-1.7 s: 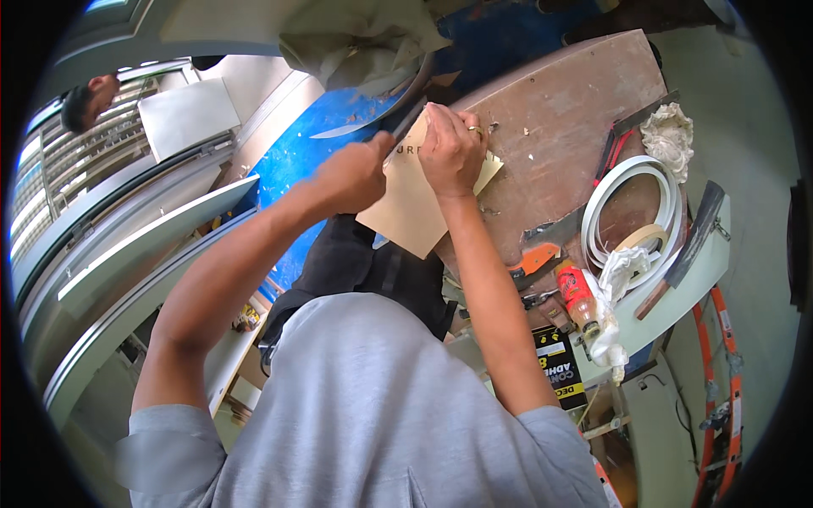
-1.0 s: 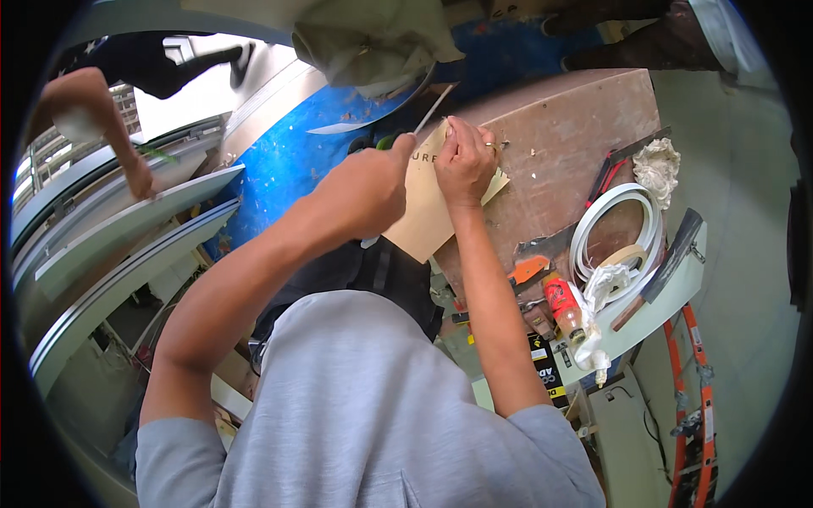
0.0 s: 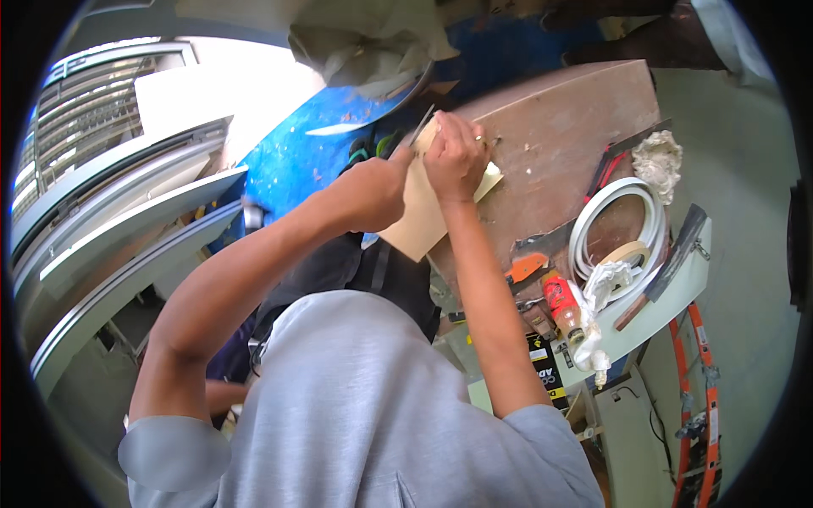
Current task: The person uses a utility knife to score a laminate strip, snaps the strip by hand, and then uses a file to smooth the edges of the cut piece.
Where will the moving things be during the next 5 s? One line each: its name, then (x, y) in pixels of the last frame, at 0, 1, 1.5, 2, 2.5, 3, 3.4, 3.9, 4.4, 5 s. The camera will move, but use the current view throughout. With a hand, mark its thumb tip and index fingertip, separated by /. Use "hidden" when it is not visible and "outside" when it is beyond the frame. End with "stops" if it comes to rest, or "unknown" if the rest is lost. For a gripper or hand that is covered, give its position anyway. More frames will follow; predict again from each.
laminated plywood piece with printed tan paper: (423, 201) (432, 183) (423, 191) (415, 188) (435, 190) (505, 285) (498, 307) (463, 316) (428, 349) (426, 315)
metal file with orange and blue handle: (417, 132) (398, 132) (409, 139) (382, 160) (342, 108) (314, 193) (281, 375) stops
left hand: (388, 187)/(403, 156) (363, 199)/(379, 157) (370, 200)/(388, 166) (361, 196)/(380, 166) (330, 151)/(335, 120) (424, 195)/(438, 184) (403, 264)/(454, 217) (421, 158)/(403, 151) (368, 331)/(386, 320) (327, 250)/(336, 232)
right hand: (444, 129)/(440, 115) (465, 120)/(471, 99) (438, 144)/(450, 114) (438, 143)/(451, 112) (462, 137)/(480, 114) (591, 352)/(640, 314) (554, 390)/(612, 382) (512, 399)/(572, 401) (475, 412)/(544, 417) (486, 404)/(550, 408)

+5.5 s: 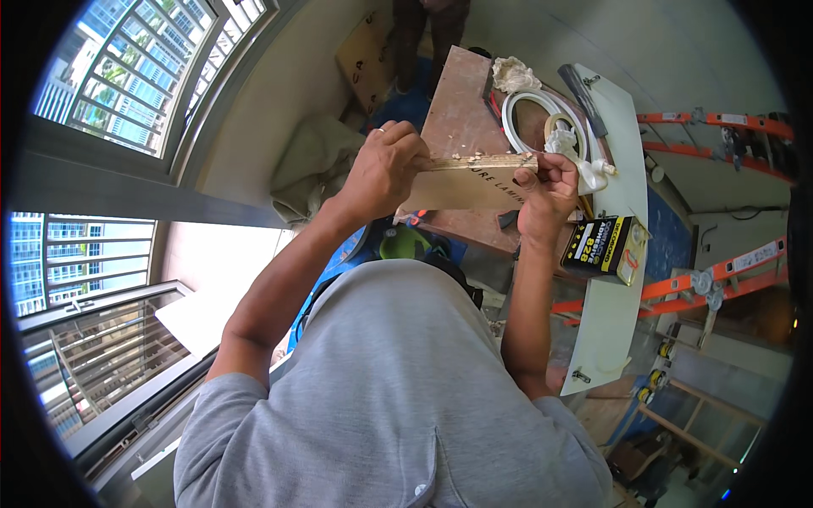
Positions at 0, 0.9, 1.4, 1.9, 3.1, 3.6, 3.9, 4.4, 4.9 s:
laminated plywood piece with printed tan paper: (465, 183) (486, 182) (476, 178) (475, 180) (471, 199) (465, 192) (460, 170) (457, 187) (456, 198)
left hand: (417, 160)/(421, 156) (426, 164)/(435, 156) (347, 141)/(334, 150) (404, 178)/(409, 159) (411, 179)/(416, 171) (371, 171)/(374, 176) (318, 177)/(320, 156) (398, 167)/(401, 160) (401, 178)/(399, 172)
right hand: (517, 173)/(547, 156) (540, 185)/(576, 166) (553, 192)/(586, 172) (547, 185)/(579, 164) (539, 203)/(583, 179) (533, 189)/(569, 173) (534, 177)/(567, 162) (513, 190)/(558, 169) (495, 207)/(545, 182)

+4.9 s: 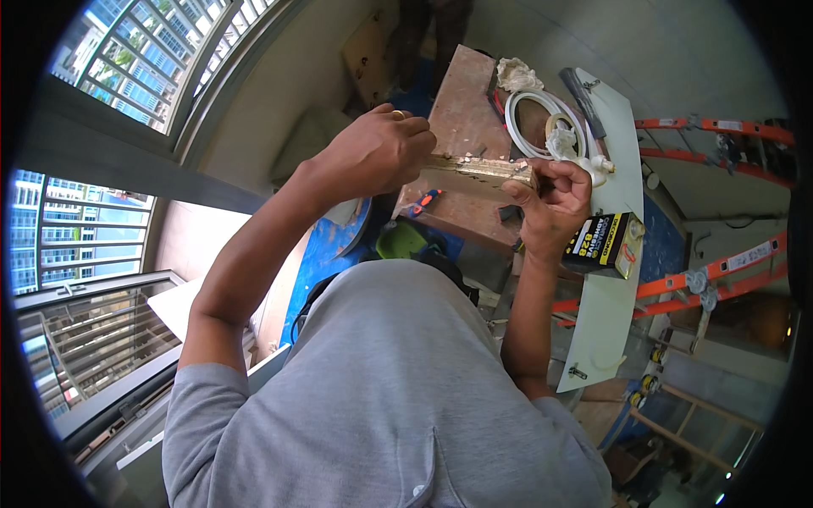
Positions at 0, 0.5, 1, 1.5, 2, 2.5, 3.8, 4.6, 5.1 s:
laminated plywood piece with printed tan paper: (467, 177) (448, 183) (446, 185) (449, 199) (451, 190) (465, 166) (460, 156) (438, 148) (439, 156)
left hand: (414, 157)/(412, 151) (362, 139)/(373, 125) (400, 172)/(402, 167) (401, 184)/(404, 182) (413, 167)/(420, 151) (429, 176)/(412, 180) (430, 147)/(446, 123) (406, 132)/(407, 128) (407, 129)/(404, 125)
right hand: (505, 186)/(552, 164) (515, 187)/(561, 160) (508, 181)/(554, 156) (508, 186)/(550, 161) (510, 187)/(555, 159) (513, 174)/(555, 163) (495, 161)/(541, 148) (470, 152)/(518, 137) (466, 160)/(516, 141)

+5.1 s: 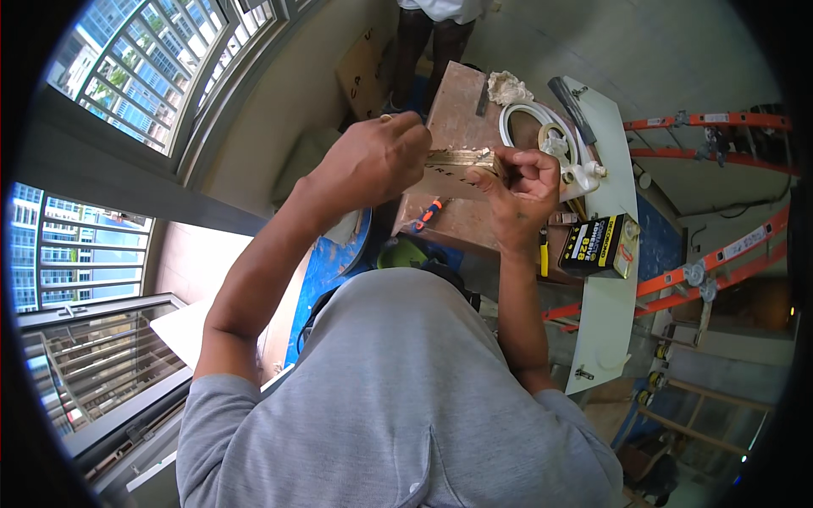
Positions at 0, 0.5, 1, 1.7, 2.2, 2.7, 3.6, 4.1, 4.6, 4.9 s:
laminated plywood piece with printed tan paper: (445, 173) (451, 181) (452, 186) (454, 175) (452, 180) (456, 175) (439, 174) (454, 184) (444, 181) (453, 200)
left hand: (413, 148)/(411, 144) (425, 161)/(430, 154) (429, 171)/(427, 167) (425, 166)/(427, 156) (424, 174)/(422, 165) (426, 168)/(426, 159) (405, 216)/(414, 208) (450, 180)/(447, 172) (449, 139)/(445, 138) (470, 174)/(478, 167)
right hand: (471, 175)/(516, 155) (480, 181)/(526, 160) (474, 187)/(520, 166) (488, 179)/(534, 164) (478, 182)/(526, 166) (479, 179)/(524, 161) (488, 177)/(527, 164) (474, 194)/(521, 172) (471, 190)/(513, 165) (465, 193)/(504, 168)

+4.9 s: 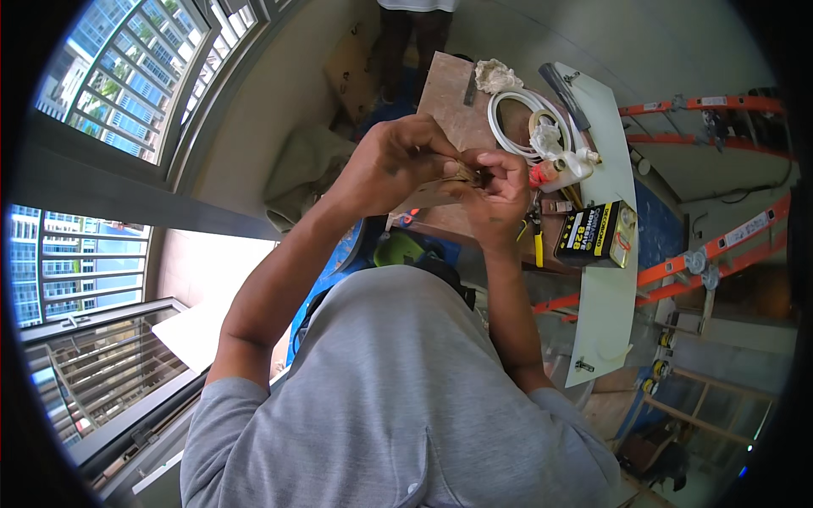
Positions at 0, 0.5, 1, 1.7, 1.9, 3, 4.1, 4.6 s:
laminated plywood piece with printed tan paper: (429, 193) (434, 163) (448, 180) (456, 178) (459, 178) (425, 171) (482, 202) (527, 188)
metal file with orange and blue handle: (412, 213) (412, 213) (412, 213) (412, 213) (412, 213) (412, 213) (412, 213) (442, 180)
left hand: (445, 166)/(454, 158) (425, 203)/(420, 194) (455, 164)/(466, 150) (450, 161)/(455, 153) (447, 164)/(451, 157) (408, 97)/(395, 120) (453, 193)/(461, 188) (430, 215)/(427, 191)
right hand: (442, 185)/(482, 157) (465, 162)/(492, 147) (466, 171)/(489, 145) (458, 177)/(484, 155) (459, 179)/(485, 158) (471, 182)/(506, 159) (502, 198)/(533, 187) (563, 194)/(576, 186)

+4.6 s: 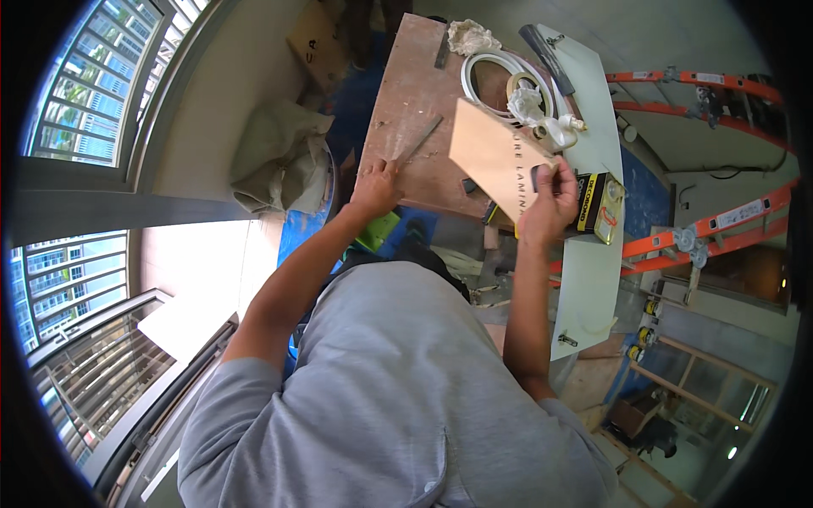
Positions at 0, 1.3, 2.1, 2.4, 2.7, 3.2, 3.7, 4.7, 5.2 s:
laminated plywood piece with printed tan paper: (500, 159) (528, 225) (488, 220) (491, 278) (505, 310) (506, 302) (522, 274) (441, 150) (442, 153)
small utility knife blade: hidden hidden hidden hidden hidden hidden (581, 37) (421, 179) (446, 185)
left hand: (398, 187)/(393, 163) (420, 152)/(442, 171) (474, 175)/(473, 176) (548, 102)/(544, 101) (540, 126)/(546, 126) (533, 122)/(538, 125) (578, 35)/(580, 34) (418, 199)/(418, 186) (438, 189)/(437, 195)
right hand: (540, 165)/(556, 157) (572, 260)/(578, 242) (498, 253)/(510, 241) (514, 304)/(518, 299) (521, 335)/(521, 332) (514, 333)/(513, 326) (523, 323)/(526, 302) (454, 162)/(465, 148) (455, 178)/(462, 151)

